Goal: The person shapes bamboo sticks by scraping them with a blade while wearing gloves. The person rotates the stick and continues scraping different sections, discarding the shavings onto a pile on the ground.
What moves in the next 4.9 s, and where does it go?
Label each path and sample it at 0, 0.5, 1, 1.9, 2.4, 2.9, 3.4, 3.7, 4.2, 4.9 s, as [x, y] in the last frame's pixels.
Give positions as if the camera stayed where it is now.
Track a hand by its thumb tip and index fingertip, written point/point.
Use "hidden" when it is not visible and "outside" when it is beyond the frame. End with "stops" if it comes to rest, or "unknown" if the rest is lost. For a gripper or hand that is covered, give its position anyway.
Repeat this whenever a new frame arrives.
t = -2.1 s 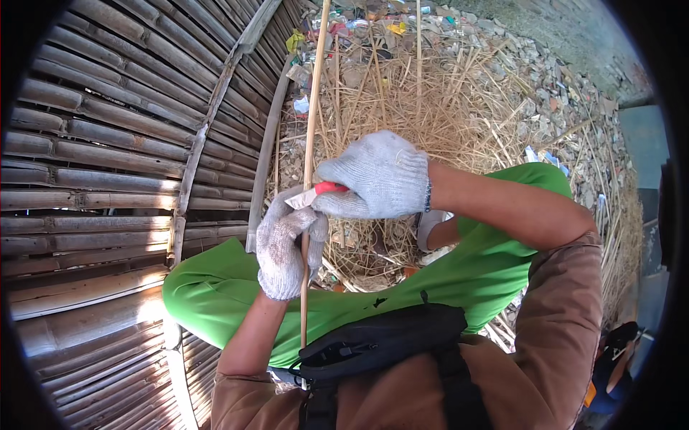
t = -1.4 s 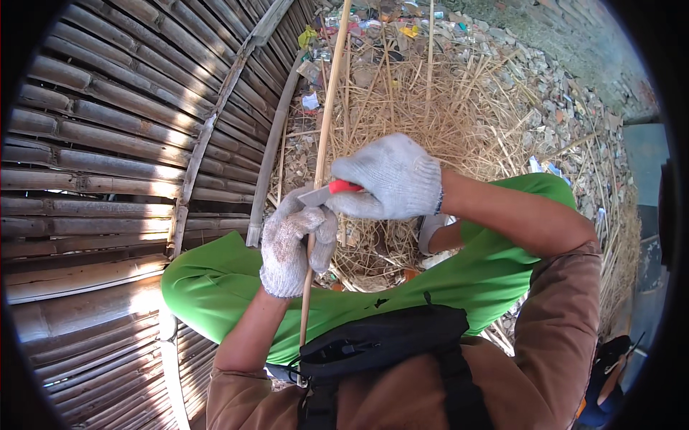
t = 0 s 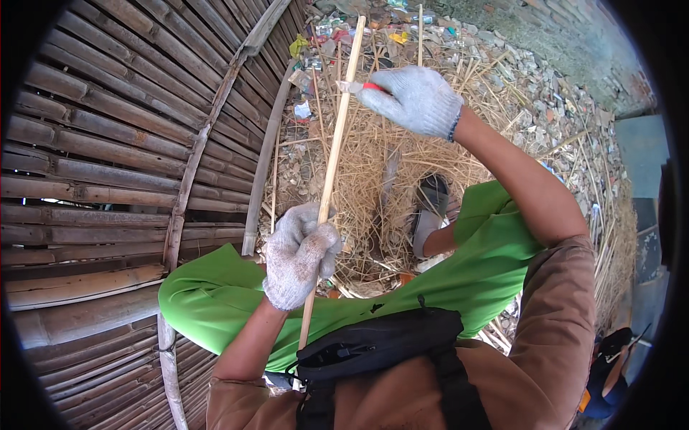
red-handled knife: [363, 86] [336, 160] [355, 102] [351, 115] [339, 149] [385, 75] [337, 147] [353, 118] [344, 143] [346, 134]
pale bamboo stick: [329, 181] [318, 184] [327, 183] [322, 183] [322, 184] [321, 181] [320, 183] [332, 183] [330, 183] [349, 184]
left hand: [324, 230]/[325, 211] [320, 221]/[315, 205] [326, 228]/[322, 214] [322, 229]/[318, 215] [325, 227]/[319, 213] [320, 233]/[315, 219] [320, 232]/[314, 218] [325, 234]/[324, 221] [322, 239]/[326, 225] [341, 243]/[334, 228]
right hand: [351, 108]/[383, 111] [338, 175]/[358, 159] [347, 126]/[381, 124] [345, 133]/[373, 128] [338, 165]/[363, 152] [374, 88]/[396, 92] [339, 160]/[366, 150] [349, 132]/[378, 132] [346, 152]/[371, 146] [386, 46]/[394, 64]

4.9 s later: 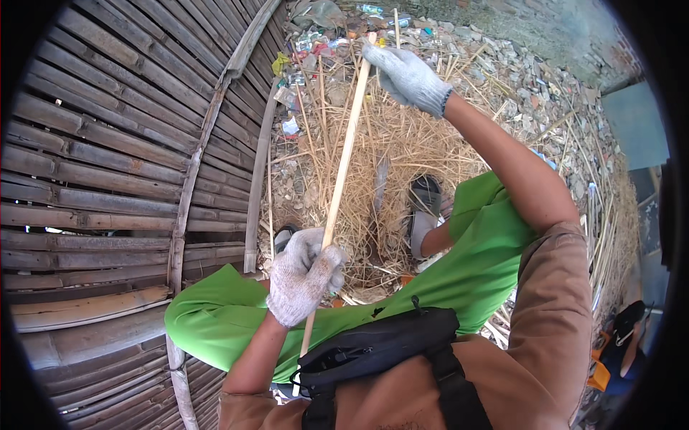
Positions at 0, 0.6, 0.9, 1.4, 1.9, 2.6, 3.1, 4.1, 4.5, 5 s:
red-handled knife: [329, 145] [330, 138] [355, 98] [351, 101] [317, 181] [327, 158] [330, 138] [335, 116] [321, 174] [323, 178]
pale bamboo stick: [337, 193] [315, 197] [312, 196] [307, 198] [307, 202] [305, 201] [303, 205] [313, 209] stops
left hand: [334, 251]/[326, 237] [316, 221]/[321, 215] [310, 220]/[321, 214] [303, 220]/[318, 216] [306, 218]/[319, 213] [303, 225]/[323, 226] [300, 225]/[322, 227] [309, 230]/[325, 232] stops
right hand: [360, 55]/[371, 72] [313, 159]/[332, 157] [331, 116]/[357, 121] [336, 119]/[355, 117] [322, 197]/[340, 179] [329, 170]/[352, 158] [331, 149]/[356, 137] [334, 129]/[361, 122] [324, 179]/[347, 166] [328, 184]/[350, 171]

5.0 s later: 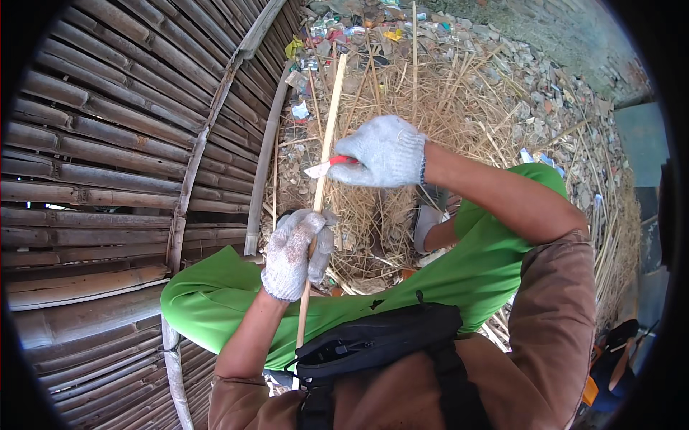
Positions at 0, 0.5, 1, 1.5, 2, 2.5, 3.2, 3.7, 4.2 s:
red-handled knife: [331, 162] [362, 91] [362, 82] [341, 129] [373, 73] [338, 89] [321, 156] [320, 171] [411, 18]
pale bamboo stick: [319, 196] [321, 194] [321, 204] [318, 202] [317, 213] [309, 186] [306, 187] [308, 194] [336, 199]
left hand: [316, 217]/[332, 219] [316, 222]/[333, 224] [309, 224]/[332, 233] [307, 224]/[330, 234] [307, 229]/[329, 238] [310, 203]/[322, 198] [304, 197]/[320, 193] [305, 197]/[320, 192] [329, 219]/[347, 217]
right hand: [336, 169]/[359, 158] [355, 103]/[381, 105] [355, 92]/[377, 94] [337, 147]/[363, 138] [362, 81]/[388, 83] [334, 105]/[347, 93] [327, 168]/[346, 152] [326, 182]/[346, 164] [400, 29]/[420, 40]

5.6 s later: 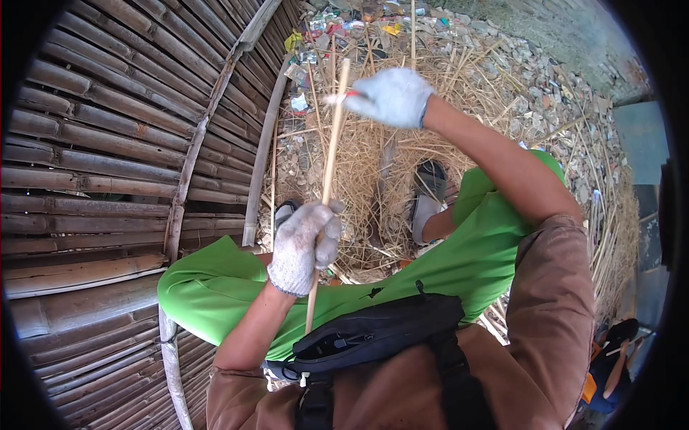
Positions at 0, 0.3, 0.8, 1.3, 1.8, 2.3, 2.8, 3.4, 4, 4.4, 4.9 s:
red-handled knife: [347, 95] [363, 80] [370, 70] [329, 158] [360, 85] [379, 61] outside [502, 6] [485, 31] [494, 42] [484, 39]
pale bamboo stick: [326, 193] [327, 189] [333, 199] [322, 188] [333, 188] [341, 190] [411, 149] [349, 86] stops
left hand: [323, 207]/[335, 205] [322, 210]/[337, 209] [330, 216]/[341, 214] [322, 208]/[328, 202] [332, 215]/[339, 211] [337, 218]/[343, 218] [357, 228]/[365, 231] [338, 128]/[333, 130] [336, 104]/[331, 101] [316, 105]/[308, 107] [344, 94]/[340, 87]
right hand: [347, 105]/[371, 103] [362, 84]/[381, 85] [364, 80]/[387, 83] [333, 163]/[350, 153] [354, 95]/[377, 97] [371, 72]/[385, 70] outside [487, 1]/[486, 6] [466, 31]/[476, 44] [474, 45]/[475, 52] [467, 45]/[468, 53]

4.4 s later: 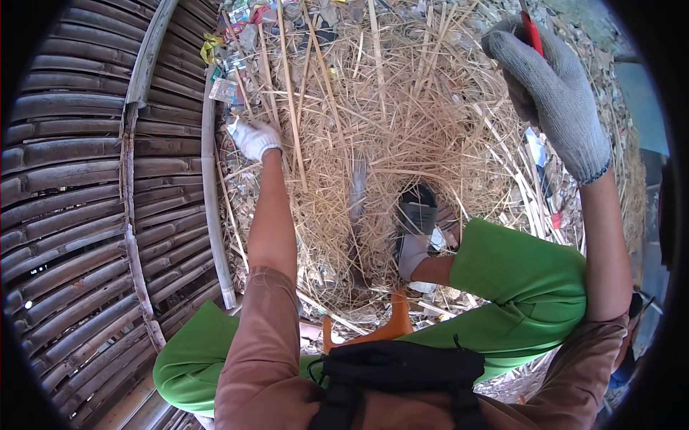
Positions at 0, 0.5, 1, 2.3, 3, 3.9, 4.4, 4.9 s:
red-handled knife: [533, 34] [515, 28] [506, 32] [178, 196] hidden hidden hidden hidden
thin bamboo stick: [268, 77] [268, 77] [269, 68] [62, 191] [54, 245] [119, 284] [193, 404] [242, 411]
left hand: [255, 122]/[246, 126] [284, 103]/[278, 94] [290, 90]/[281, 88] unknown
right hand: [494, 40]/[489, 44] [479, 42]/[475, 49] [462, 43]/[466, 49] [173, 262]/[194, 199] unknown

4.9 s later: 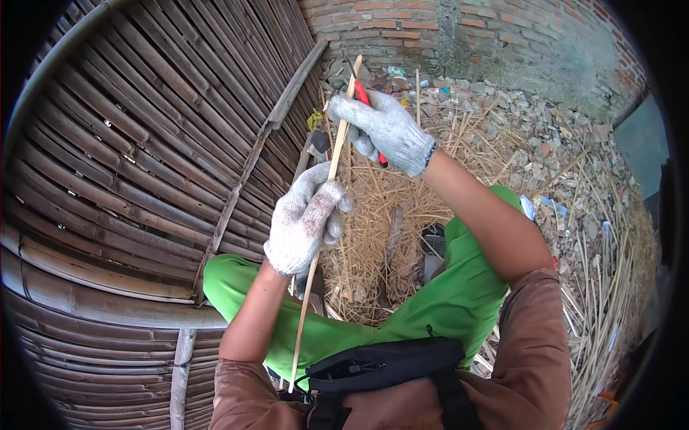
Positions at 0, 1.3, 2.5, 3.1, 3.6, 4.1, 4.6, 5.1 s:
red-handled knife: [362, 95] [318, 152] [313, 178] [302, 184] [343, 102] [317, 208] [340, 120] [335, 126]
thin bamboo stick: [325, 210] [300, 246] [304, 243] [298, 244] [307, 244] [313, 246] [321, 248] [319, 249]
left hand: [334, 187]/[341, 175] [299, 206]/[312, 199] [302, 204]/[316, 209] [294, 208]/[305, 203] [305, 210]/[318, 207] [298, 214]/[313, 206] [310, 225]/[319, 215] [313, 223]/[321, 212]
right hand: [335, 99]/[341, 115] [317, 169]/[335, 155] [313, 194]/[333, 176] [308, 201]/[326, 182] [335, 120]/[351, 115] [317, 220]/[333, 205] [334, 136]/[351, 127] [326, 138]/[340, 142]

